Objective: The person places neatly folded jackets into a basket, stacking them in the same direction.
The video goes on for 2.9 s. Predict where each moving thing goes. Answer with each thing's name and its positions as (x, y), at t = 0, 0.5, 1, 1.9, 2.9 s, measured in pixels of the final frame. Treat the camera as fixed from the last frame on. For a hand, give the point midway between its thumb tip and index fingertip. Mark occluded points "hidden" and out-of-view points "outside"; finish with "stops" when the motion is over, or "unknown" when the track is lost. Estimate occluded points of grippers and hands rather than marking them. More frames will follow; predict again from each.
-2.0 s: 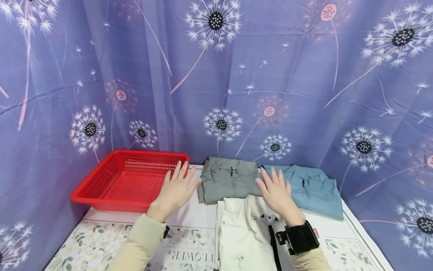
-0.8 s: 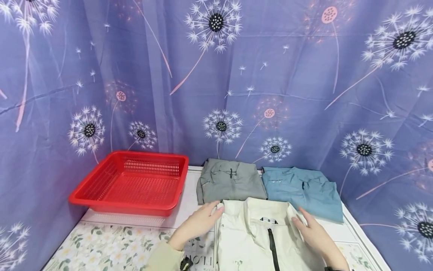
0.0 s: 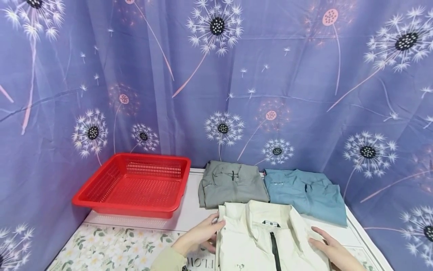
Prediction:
cream folded jacket: (267, 241) (269, 240) (267, 239) (268, 237) (200, 200)
left hand: (224, 218) (230, 225) (233, 231) (230, 222) (175, 181)
right hand: (313, 233) (316, 244) (316, 240) unknown

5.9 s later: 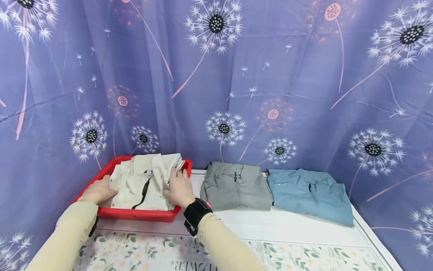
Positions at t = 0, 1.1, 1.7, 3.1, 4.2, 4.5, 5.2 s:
gray folded jacket: (236, 186) (236, 186) (236, 186) (237, 188) (239, 194) (243, 196) (244, 195)
left hand: (114, 186) (167, 171) (198, 173) (214, 188) (217, 189) (223, 189) (225, 180)
right hand: (171, 179) (217, 189) (248, 189) (265, 186) (260, 189) (263, 189) (256, 186)

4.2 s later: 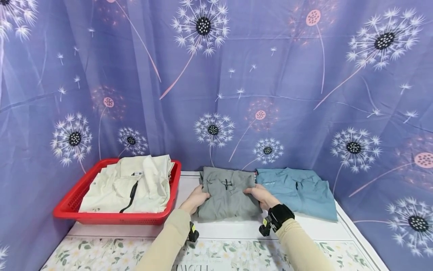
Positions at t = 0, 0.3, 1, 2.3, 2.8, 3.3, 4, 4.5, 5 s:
gray folded jacket: (229, 194) (233, 196) (233, 195) (159, 198) (131, 184) (127, 183) (131, 184) stops
left hand: (207, 190) (212, 189) (215, 181) (137, 184) (109, 177) (103, 181) (107, 193) (105, 182) (111, 165)
right hand: (249, 188) (252, 188) (245, 186) (188, 197) (159, 184) (155, 185) (160, 188) (153, 180) (170, 172)

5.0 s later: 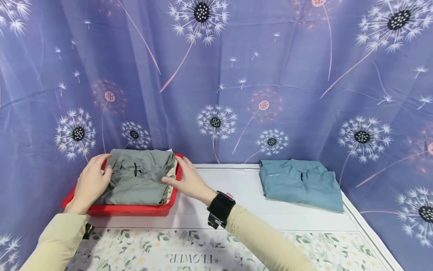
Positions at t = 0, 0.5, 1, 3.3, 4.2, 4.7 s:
blue folded jacket: (301, 184) (301, 184) (301, 184) (297, 186) (300, 191) (298, 195)
left hand: (113, 159) (156, 156) (189, 161) (266, 181) (272, 184) (268, 184)
right hand: (172, 166) (207, 167) (234, 171) (334, 193) (333, 191) (330, 198)

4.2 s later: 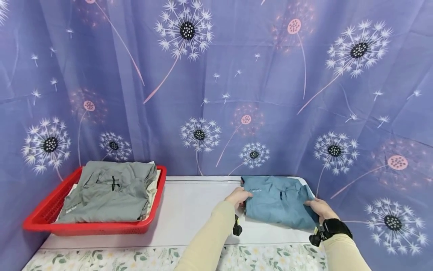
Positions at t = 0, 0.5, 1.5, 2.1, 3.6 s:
blue folded jacket: (280, 201) (279, 205) (274, 203) (261, 200) (186, 192)
left hand: (254, 195) (251, 194) (247, 189) (233, 186) (155, 176)
right hand: (311, 200) (308, 208) (301, 201) (288, 197) (218, 189)

